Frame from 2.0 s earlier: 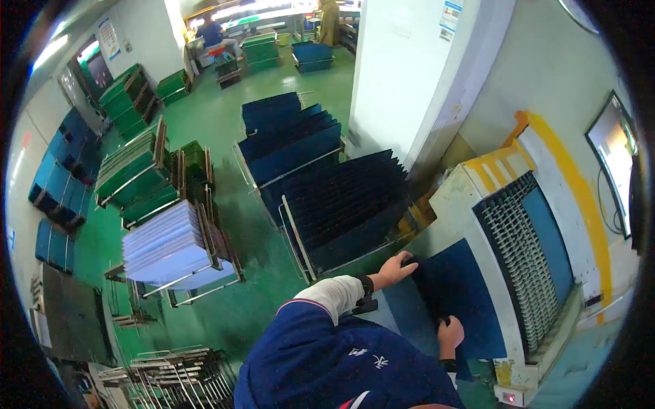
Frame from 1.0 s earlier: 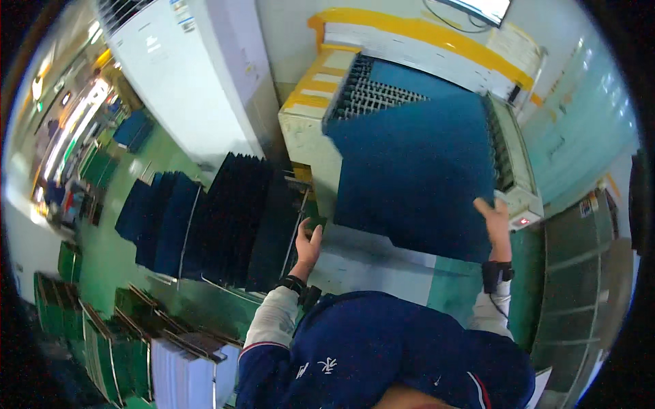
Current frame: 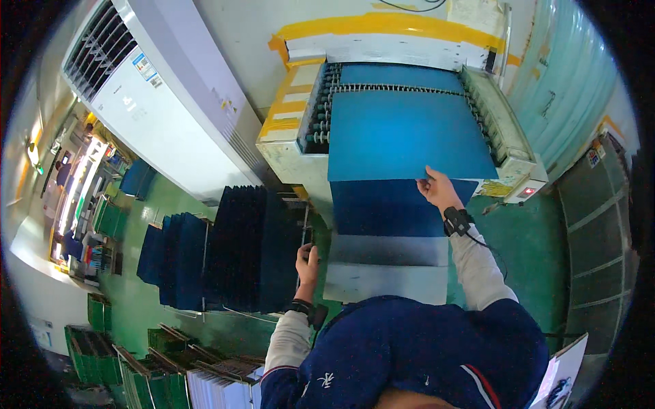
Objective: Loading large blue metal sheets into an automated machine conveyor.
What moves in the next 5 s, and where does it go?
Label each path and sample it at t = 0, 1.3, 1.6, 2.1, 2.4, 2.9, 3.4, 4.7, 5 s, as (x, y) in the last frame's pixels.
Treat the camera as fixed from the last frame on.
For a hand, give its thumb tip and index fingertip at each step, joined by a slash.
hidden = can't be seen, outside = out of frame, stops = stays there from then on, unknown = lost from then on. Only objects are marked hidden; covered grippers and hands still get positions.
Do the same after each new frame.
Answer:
large blue metal sheet: (406, 133) (370, 118) stops
large blue metal sheet: (387, 258) (380, 254) stops
right hand: (428, 166)/(426, 171) (400, 190)/(400, 201) (397, 257)/(397, 248) stops

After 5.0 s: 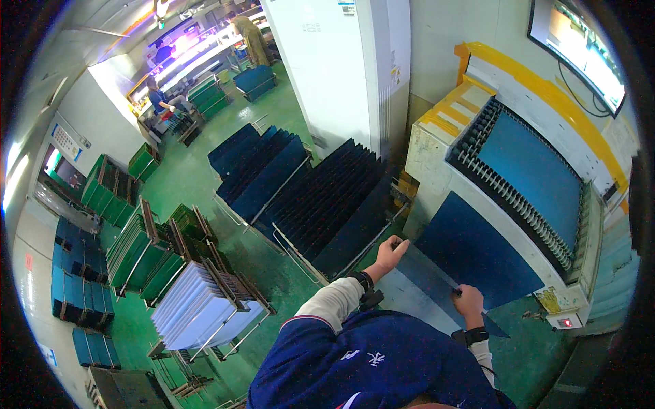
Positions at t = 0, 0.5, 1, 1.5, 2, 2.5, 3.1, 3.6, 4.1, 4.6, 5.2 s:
large blue metal sheet: (438, 286) (438, 284) (440, 284) (439, 284) (439, 285) (441, 284) (443, 272) (441, 270) (495, 253) (530, 230) (518, 217)
left hand: (407, 242)/(402, 246) (408, 241)/(403, 246) (410, 239)/(405, 244) (410, 239)/(405, 243) (411, 240)/(405, 245) (411, 240)/(406, 245) (417, 238)/(411, 233) (414, 235)/(411, 235) (355, 230)/(354, 237) (349, 278)/(348, 282) (340, 281)/(338, 286)
right hand: (452, 295)/(458, 293) (455, 294)/(460, 292) (456, 291)/(461, 290) (456, 290)/(462, 289) (455, 291)/(461, 292) (457, 291)/(461, 288) (464, 289)/(472, 285) (464, 291)/(472, 288) (524, 287)/(533, 281) (536, 288)/(537, 282) (512, 261)/(509, 264)

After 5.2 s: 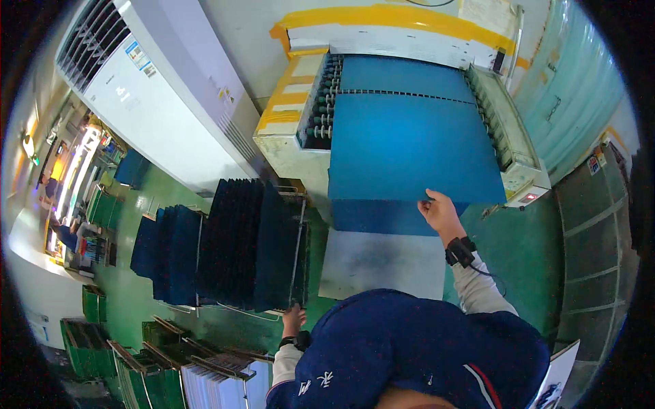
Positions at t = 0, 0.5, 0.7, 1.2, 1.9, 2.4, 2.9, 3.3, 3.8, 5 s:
large blue metal sheet: (411, 146) (412, 141) (413, 140) (416, 138) (419, 134) (420, 131) (422, 129) (423, 129) (409, 115) (409, 115)
stack of blue metal sheets: (389, 217) (389, 217) (389, 217) (389, 217) (389, 217) (389, 217) (389, 217) (389, 217) (389, 217) (386, 240)
left hand: (296, 304)/(299, 308) (297, 301)/(300, 304) (297, 302)/(300, 306) (298, 306)/(299, 311) (298, 306)/(298, 308) (297, 305)/(299, 308) (299, 305)/(299, 307) (305, 300)/(305, 304) (305, 298)/(307, 302) (309, 268)/(304, 266)
right hand: (429, 190)/(430, 194) (422, 186)/(421, 190) (422, 185)/(420, 189) (420, 182)/(419, 186) (419, 175)/(417, 179) (416, 172)/(414, 175) (413, 166)/(413, 170) (416, 179)/(415, 177) (438, 194)/(439, 181) (411, 239)/(416, 237)

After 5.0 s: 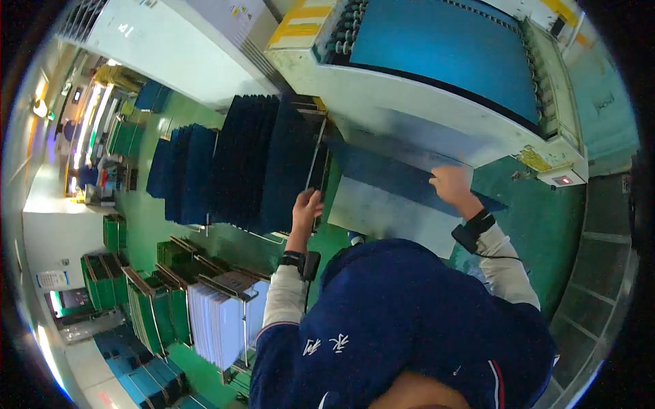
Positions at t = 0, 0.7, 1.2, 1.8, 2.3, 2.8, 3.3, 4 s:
stack of blue metal sheets: (404, 176) (383, 194) (385, 198) (380, 195) (387, 195) (388, 185) (385, 190) (379, 188)
left hand: (317, 193)/(313, 190) (324, 177)/(317, 169) (325, 180)/(314, 169) (328, 180)/(318, 170) (331, 180)/(320, 169) (331, 178)/(319, 167) (331, 178)/(320, 167) (333, 173)/(322, 169)
right hand: (431, 182)/(436, 180) (412, 199)/(425, 207) (413, 197)/(423, 201) (411, 200)/(425, 205) (413, 192)/(428, 196) (409, 182)/(422, 186) (406, 188)/(419, 195) (404, 195)/(413, 198)

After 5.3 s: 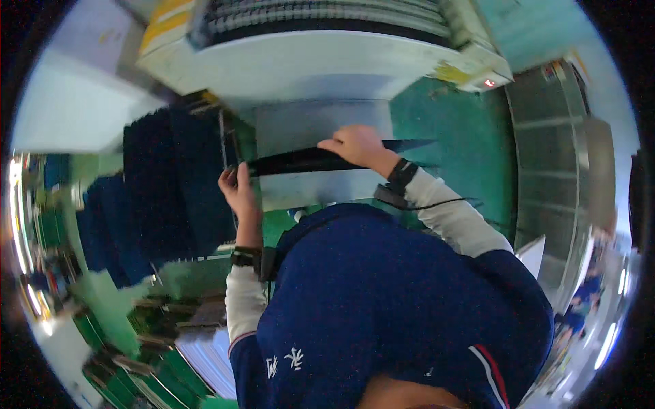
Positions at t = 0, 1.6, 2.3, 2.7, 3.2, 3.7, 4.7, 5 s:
large blue metal sheet: hidden hidden (331, 141) (336, 55) outside (338, 3) outside outside
stack of blue metal sheets: (322, 158) (329, 164) (319, 171) (341, 168) (341, 166) (336, 172) (333, 164) (321, 159)
left hand: (242, 165)/(231, 168) (235, 168)/(227, 169) (241, 167)/(233, 167) (242, 165)/(235, 165) (241, 164)/(236, 163) (243, 168)/(238, 168) (242, 161)/(235, 163) (246, 149)/(235, 154)
right hand: (322, 146)/(342, 147) (381, 152)/(383, 142) (346, 129)/(351, 124) (413, 88)/(421, 85) (405, 73)/(402, 69) (363, 55)/(361, 58) (356, 43)/(353, 46) (357, 42)/(348, 49)

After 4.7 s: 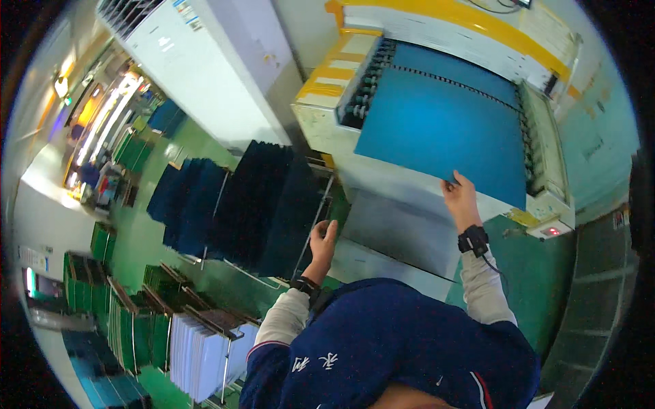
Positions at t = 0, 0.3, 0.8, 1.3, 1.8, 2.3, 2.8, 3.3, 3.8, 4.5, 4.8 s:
large blue metal sheet: (447, 133) (423, 141) (365, 141) stops
stack of blue metal sheets: (399, 263) (393, 254) (382, 246) (384, 249) (383, 247) stops
left hand: (334, 224)/(328, 223) (342, 217)/(331, 216) (345, 214)/(332, 211) (347, 217)/(332, 211) stops
right hand: (457, 171)/(454, 173) (457, 171)/(449, 175) (417, 247)/(418, 246) (418, 241)/(421, 244) (413, 249)/(419, 248) (412, 249)/(421, 253) (412, 247)/(420, 249) (413, 244)/(423, 245) stops

